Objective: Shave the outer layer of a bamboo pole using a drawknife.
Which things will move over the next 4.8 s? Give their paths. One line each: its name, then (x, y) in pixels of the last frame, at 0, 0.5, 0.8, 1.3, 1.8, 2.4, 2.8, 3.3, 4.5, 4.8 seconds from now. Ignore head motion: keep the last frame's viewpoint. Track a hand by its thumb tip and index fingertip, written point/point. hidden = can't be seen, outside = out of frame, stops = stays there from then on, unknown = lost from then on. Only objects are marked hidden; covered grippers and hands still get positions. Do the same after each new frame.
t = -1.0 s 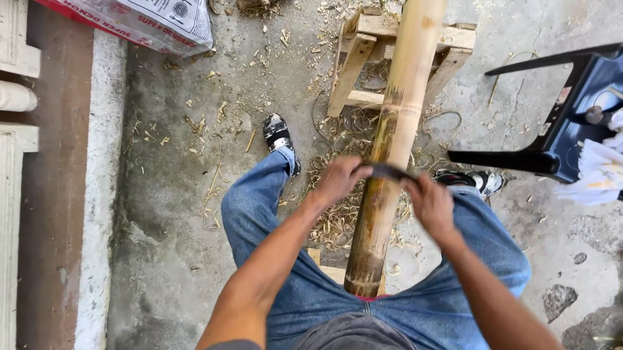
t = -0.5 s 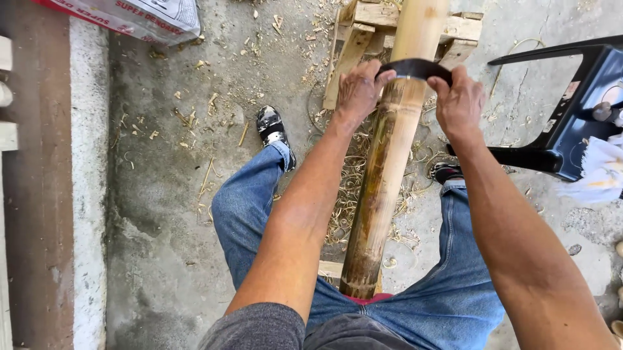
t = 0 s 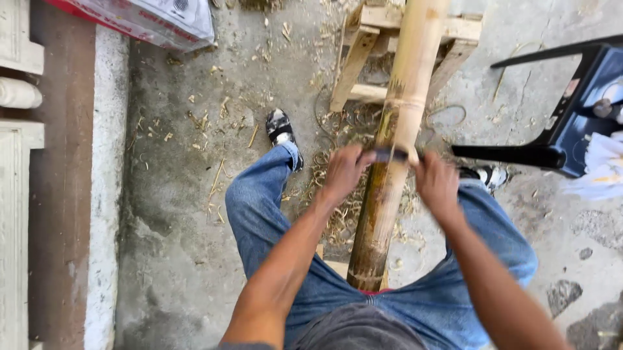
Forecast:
curved dark metal drawknife: (391, 155) (404, 113) (428, 23) (400, 107) (375, 243) (407, 140) (376, 239) (405, 140) (378, 225) (406, 119)
left hand: (374, 155)/(362, 163) (388, 116)/(375, 121) (411, 29)/(390, 33) (383, 110)/(369, 112) (366, 235)/(350, 231) (391, 146)/(374, 151) (371, 240)/(355, 237) (387, 144)/(373, 147) (372, 226)/(355, 227) (393, 126)/(375, 130)
right hand: (411, 161)/(424, 164) (421, 124)/(434, 131) (441, 35)/(449, 40) (418, 113)/(427, 121) (390, 247)/(398, 248) (416, 148)/(422, 150) (392, 239)/(396, 244) (417, 146)/(426, 152) (391, 236)/(393, 239) (414, 127)/(418, 129)

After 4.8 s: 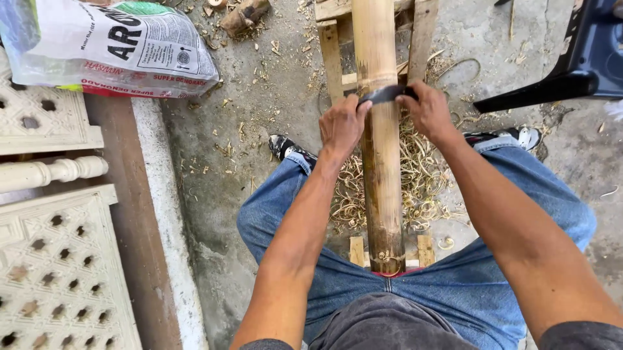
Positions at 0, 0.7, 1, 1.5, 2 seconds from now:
curved dark metal drawknife: (386, 93) (384, 194) (385, 93) (389, 230) (390, 127)
left hand: (370, 105)/(356, 114) (373, 198)/(361, 204) (370, 104)/(355, 111) (377, 229)/(363, 235) (372, 135)/(359, 142)
right hand: (398, 99)/(405, 99) (400, 197)/(405, 199) (395, 101)/(400, 99) (402, 230)/(406, 231) (405, 127)/(416, 127)

